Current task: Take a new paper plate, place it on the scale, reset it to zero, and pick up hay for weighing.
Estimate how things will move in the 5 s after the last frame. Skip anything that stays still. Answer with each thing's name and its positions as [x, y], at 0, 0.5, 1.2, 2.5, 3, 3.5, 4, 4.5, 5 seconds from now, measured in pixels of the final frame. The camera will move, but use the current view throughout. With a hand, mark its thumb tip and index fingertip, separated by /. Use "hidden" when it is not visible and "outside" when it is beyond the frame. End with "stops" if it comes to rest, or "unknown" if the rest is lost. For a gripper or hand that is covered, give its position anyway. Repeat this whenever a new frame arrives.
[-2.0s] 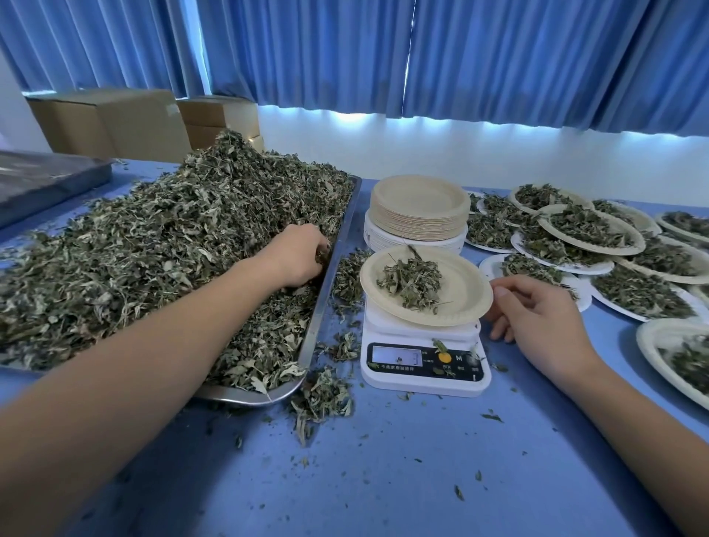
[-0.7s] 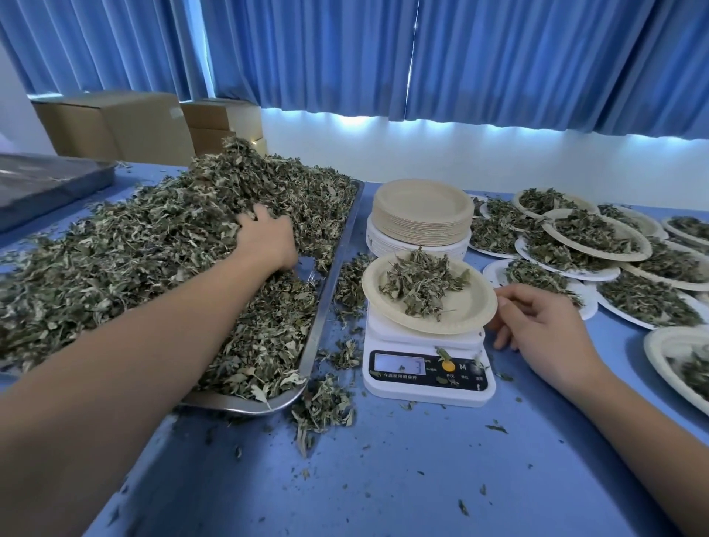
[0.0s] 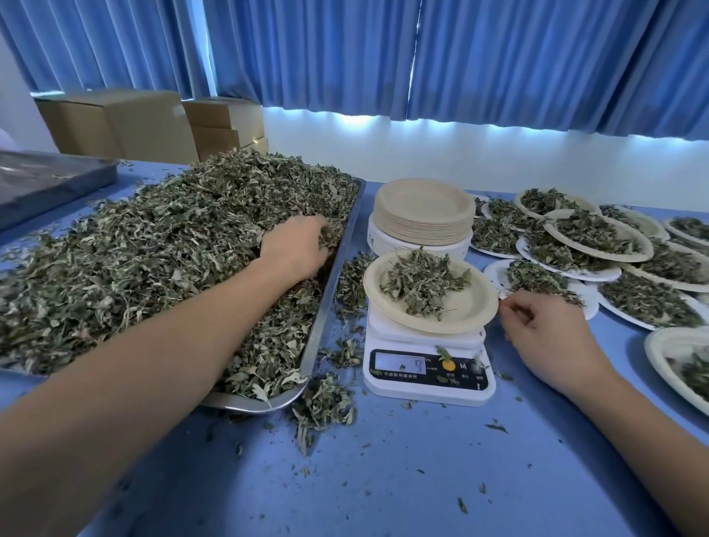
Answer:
pinch of dried hay: hidden hidden hidden hidden hidden [316, 200] [404, 240] hidden hidden
left hand: [326, 247]/[327, 230] [321, 217]/[326, 209] [322, 186]/[335, 173] [324, 242]/[321, 240] [323, 214]/[328, 212] [320, 198]/[327, 196] [416, 246]/[423, 239] [348, 222]/[363, 225] [375, 219]/[377, 215]
right hand: [506, 308]/[502, 328] [505, 310]/[502, 333] [503, 311]/[499, 332] [499, 309]/[501, 334] [501, 310]/[501, 335] [501, 310]/[502, 334] [500, 310]/[499, 334] [498, 309]/[499, 333] [508, 286]/[501, 314]

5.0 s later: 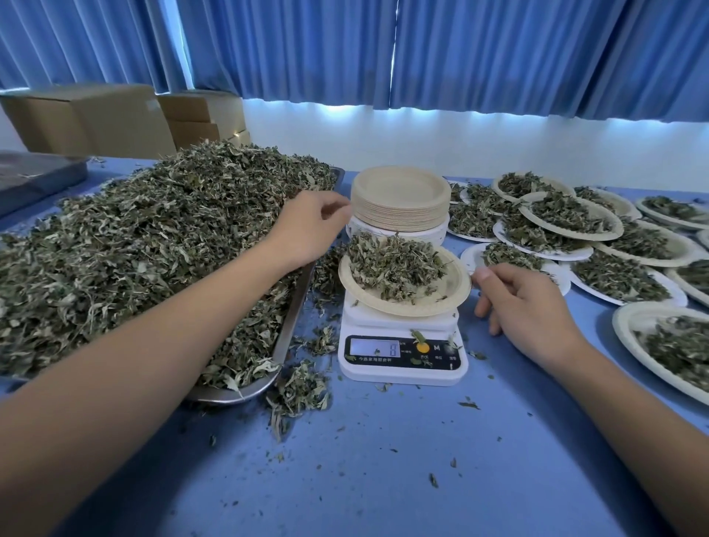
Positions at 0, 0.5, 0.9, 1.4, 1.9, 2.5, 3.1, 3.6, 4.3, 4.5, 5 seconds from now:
left hand: [348, 207]/[352, 202] [374, 249]/[381, 229] [358, 223]/[363, 202] [300, 231]/[299, 216] [290, 254]/[301, 235] [385, 242]/[381, 237] [374, 238]/[371, 241] [266, 244]/[266, 242] [375, 272]/[374, 266] [372, 258]/[370, 256] [278, 249]/[267, 247]
right hand: [481, 268]/[475, 296] [477, 271]/[477, 307] [478, 270]/[480, 310] [480, 269]/[481, 308] [479, 269]/[480, 308] [498, 300]/[519, 322] [496, 305]/[521, 317] [493, 306]/[520, 318] stops

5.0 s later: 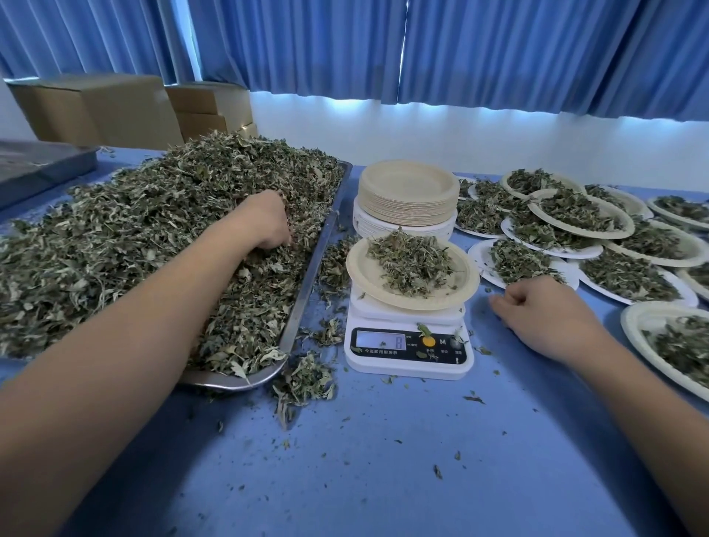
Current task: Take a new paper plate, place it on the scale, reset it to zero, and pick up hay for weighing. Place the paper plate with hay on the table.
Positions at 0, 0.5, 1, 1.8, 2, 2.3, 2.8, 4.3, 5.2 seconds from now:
beige paper plate: [413, 272] [413, 272] [413, 272] [413, 272] [410, 272] [449, 269] [672, 264] [696, 214] [696, 214]
left hand: [286, 241]/[275, 239] [298, 244]/[293, 242] [308, 245]/[306, 232] [363, 219]/[355, 231] [376, 241]/[369, 242] [413, 225]/[415, 217] [597, 242]/[599, 238] [602, 136]/[604, 147] [387, 195]/[389, 202]
right hand: [496, 301]/[523, 317] [495, 300]/[525, 316] [494, 299]/[526, 318] [497, 259]/[488, 292] [476, 269]/[470, 279] [499, 276]/[507, 274] outside [613, 145]/[610, 149] [405, 194]/[413, 204]

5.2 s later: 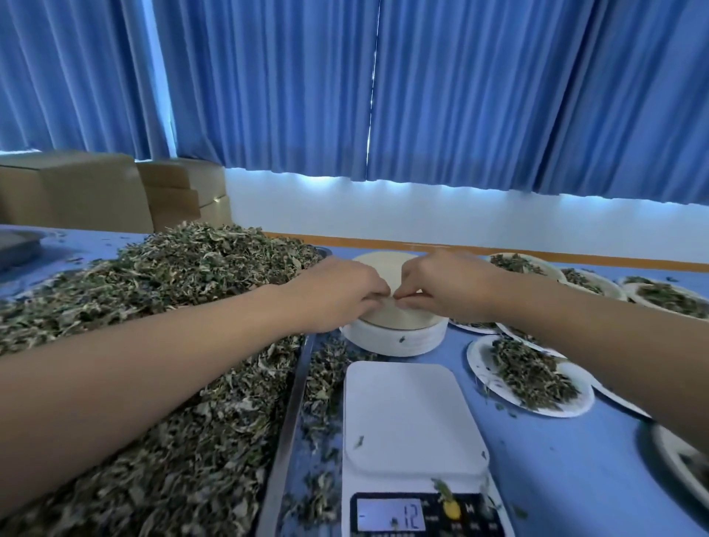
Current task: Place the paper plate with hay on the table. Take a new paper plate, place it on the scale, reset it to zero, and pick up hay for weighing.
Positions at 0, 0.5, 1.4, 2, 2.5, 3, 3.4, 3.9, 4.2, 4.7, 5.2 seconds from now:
beige paper plate: [390, 277] [390, 277] [398, 272] [396, 272] [396, 269] [396, 293] [419, 409] [415, 413] stops
left hand: [377, 298]/[379, 304] [382, 296]/[392, 306] [394, 280]/[390, 290] [392, 280]/[388, 292] [399, 279]/[388, 290] [393, 306]/[395, 306] [384, 472]/[386, 434] [293, 342]/[278, 351] [285, 350]/[272, 351] [283, 312]/[276, 315] [246, 267]/[247, 271]
right hand: [396, 297]/[405, 305] [395, 295]/[401, 304] [403, 281]/[409, 289] [401, 281]/[405, 289] [397, 274]/[404, 274] [424, 303]/[438, 308] [527, 365]/[553, 415] [508, 407]/[557, 444] [507, 405]/[552, 445] [505, 401]/[544, 445] [503, 398]/[543, 445]

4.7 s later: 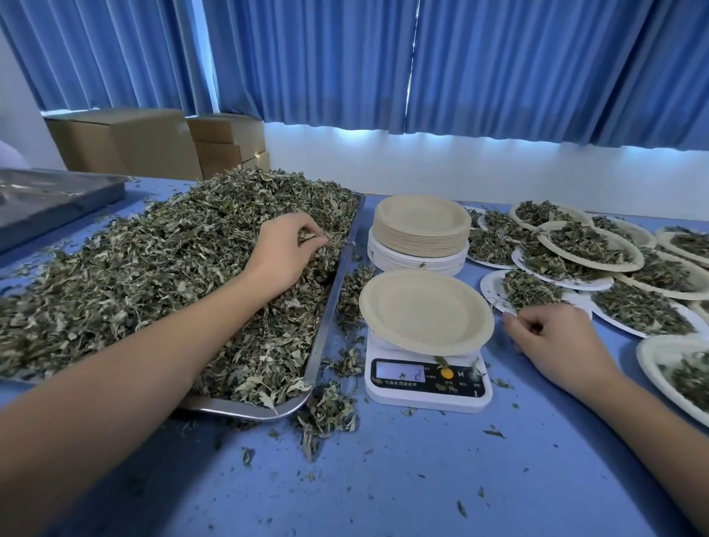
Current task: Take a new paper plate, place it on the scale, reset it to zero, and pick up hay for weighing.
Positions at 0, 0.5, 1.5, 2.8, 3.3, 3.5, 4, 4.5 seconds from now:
handful of dried hay: hidden [287, 215] [425, 303] stops
pinch of dried hay: hidden hidden hidden hidden [418, 252] [411, 248] [382, 225] [330, 245]
left hand: [324, 236]/[318, 238] [295, 197]/[296, 201] [459, 256]/[450, 263] [421, 251]/[419, 244] [418, 252]/[417, 244] [407, 246]/[408, 236] [376, 223]/[377, 218] [328, 242]/[327, 238]
right hand: [506, 313]/[535, 347] [505, 312]/[534, 347] [507, 309]/[527, 350] [507, 309]/[523, 351] stops

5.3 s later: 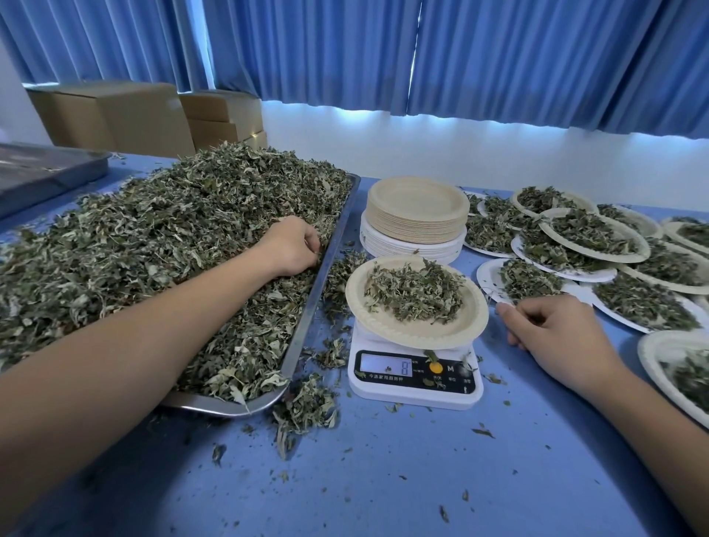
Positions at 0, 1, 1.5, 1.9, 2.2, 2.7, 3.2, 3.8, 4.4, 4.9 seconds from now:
pinch of dried hay: hidden hidden hidden [417, 249] [406, 227] hidden hidden hidden hidden hidden
left hand: [311, 257]/[318, 255] [416, 240]/[410, 227] [419, 277]/[416, 270] [412, 243]/[409, 241] [395, 226]/[396, 221] [311, 247]/[311, 252] [324, 223]/[331, 231] [361, 226]/[366, 233] [401, 289]/[393, 280] [397, 271]/[396, 265]

